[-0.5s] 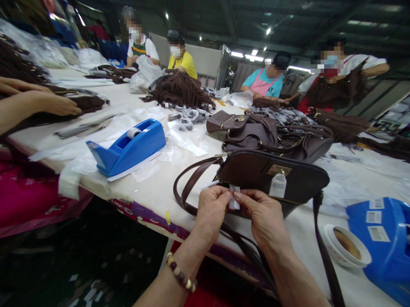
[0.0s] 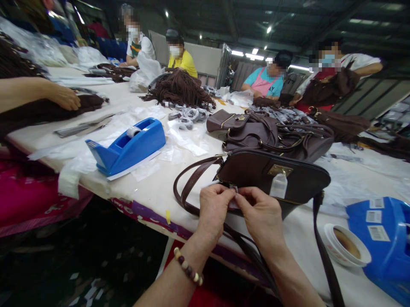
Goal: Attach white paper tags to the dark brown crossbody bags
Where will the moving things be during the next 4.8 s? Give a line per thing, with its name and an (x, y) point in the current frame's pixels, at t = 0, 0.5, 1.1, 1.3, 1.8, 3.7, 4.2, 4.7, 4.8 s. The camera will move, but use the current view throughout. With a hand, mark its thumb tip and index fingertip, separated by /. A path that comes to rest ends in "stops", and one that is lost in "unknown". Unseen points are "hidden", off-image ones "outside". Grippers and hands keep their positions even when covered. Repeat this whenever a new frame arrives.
piece of clear tape: hidden hidden hidden hidden hidden outside outside (278, 225) (247, 210)
right hand: (236, 193)/(234, 195) (239, 197)/(234, 191) (238, 199)/(231, 190) (237, 198)/(231, 189) (240, 202)/(229, 189) outside outside (272, 243)/(265, 249) (253, 212)/(247, 223)

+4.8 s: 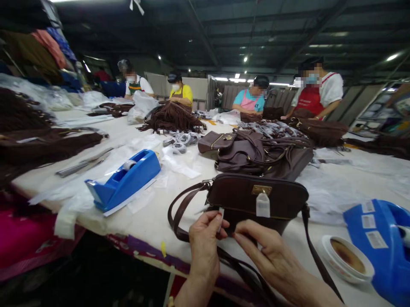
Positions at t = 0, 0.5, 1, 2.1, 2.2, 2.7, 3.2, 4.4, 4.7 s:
piece of clear tape: (233, 233) (222, 212) (220, 211) hidden hidden hidden hidden hidden hidden
left hand: (222, 214)/(221, 214) (219, 216)/(221, 214) (217, 217)/(211, 213) (221, 214)/(220, 213) (223, 213)/(224, 213) (223, 217)/(220, 218) (223, 220)/(223, 218) (224, 216)/(219, 212) (222, 216)/(219, 211)
right hand: (238, 235)/(235, 247) (227, 213)/(229, 223) (225, 209)/(229, 220) (226, 208)/(228, 217) (225, 208)/(228, 217) (235, 212)/(231, 210) (226, 216)/(226, 217) (230, 218)/(229, 218) (230, 216)/(224, 214)

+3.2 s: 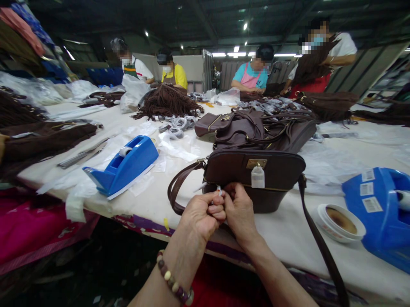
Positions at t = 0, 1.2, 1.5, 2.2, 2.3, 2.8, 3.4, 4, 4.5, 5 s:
white paper tag: (221, 194) (220, 194) (221, 192) (221, 191) (220, 192) (222, 192) (218, 191) (220, 192) (218, 192) (212, 195)
left hand: (221, 196)/(220, 193) (221, 191)/(217, 189) (219, 192)/(217, 188) (219, 193)/(218, 197) (219, 194)/(217, 197) (220, 196)/(219, 196) (221, 195)/(219, 197) (219, 194)/(219, 192) (218, 196)/(218, 195) (213, 197)/(211, 196)
right hand: (224, 192)/(224, 193) (228, 193)/(227, 194) (227, 191)/(221, 190) (227, 186)/(223, 187) (226, 186)/(223, 189) (221, 188)/(228, 189) (220, 191)/(228, 190) (223, 191)/(221, 193) (218, 185)/(216, 196) (239, 203)/(230, 204)

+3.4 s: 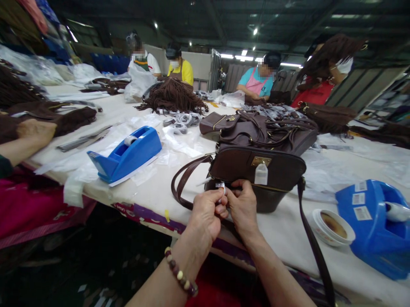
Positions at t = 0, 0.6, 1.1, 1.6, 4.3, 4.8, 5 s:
white paper tag: (222, 188) (223, 188) (222, 188) (219, 190) hidden hidden (234, 214)
right hand: (224, 187)/(232, 187) (229, 187)/(225, 189) (224, 181)/(221, 192) (244, 199)/(235, 200) unknown

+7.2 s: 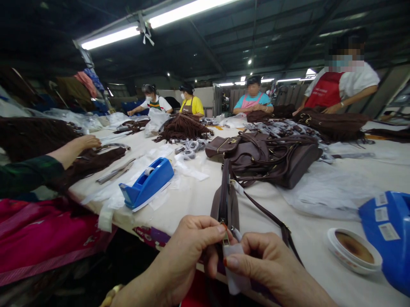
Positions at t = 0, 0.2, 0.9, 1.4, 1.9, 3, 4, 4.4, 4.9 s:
dark brown crossbody bag: (225, 203) (225, 203) (224, 203) (223, 203) (222, 203) (222, 203) (225, 201) (234, 196) (239, 198)
white paper tag: (236, 267) (236, 265) (237, 269) (235, 269) (231, 258) (229, 241) (222, 243) (223, 240) (227, 238)
left hand: (232, 229)/(234, 245) (231, 228)/(234, 244) (229, 229)/(234, 244) (230, 229)/(234, 243) (227, 223)/(229, 248) (222, 235)/(224, 247) (226, 233)/(220, 237) (229, 229)/(225, 235) (231, 231)/(227, 235)
right hand: (223, 257)/(241, 267) (225, 255)/(245, 266) (226, 259)/(243, 272) (225, 255)/(239, 270) (222, 243)/(231, 265) (225, 221)/(228, 243) (224, 226)/(224, 240) (228, 223)/(228, 238) (242, 232)/(238, 239)

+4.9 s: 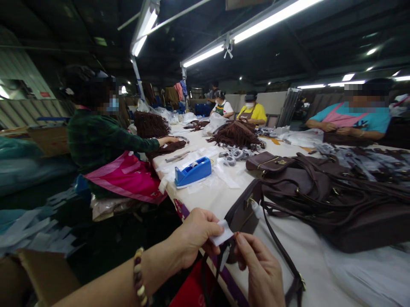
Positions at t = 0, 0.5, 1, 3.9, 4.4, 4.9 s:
dark brown crossbody bag: (245, 213) (241, 204) (238, 199) hidden hidden (230, 205)
white paper tag: (222, 234) (217, 227) (215, 226) hidden hidden (218, 221)
piece of clear tape: hidden hidden hidden hidden outside (217, 225)
left hand: (227, 232)/(223, 232) (226, 226)/(221, 228) (219, 227)/(223, 229) unknown
right hand: (235, 238)/(233, 243) (229, 229)/(220, 231) (226, 223)/(224, 231) unknown

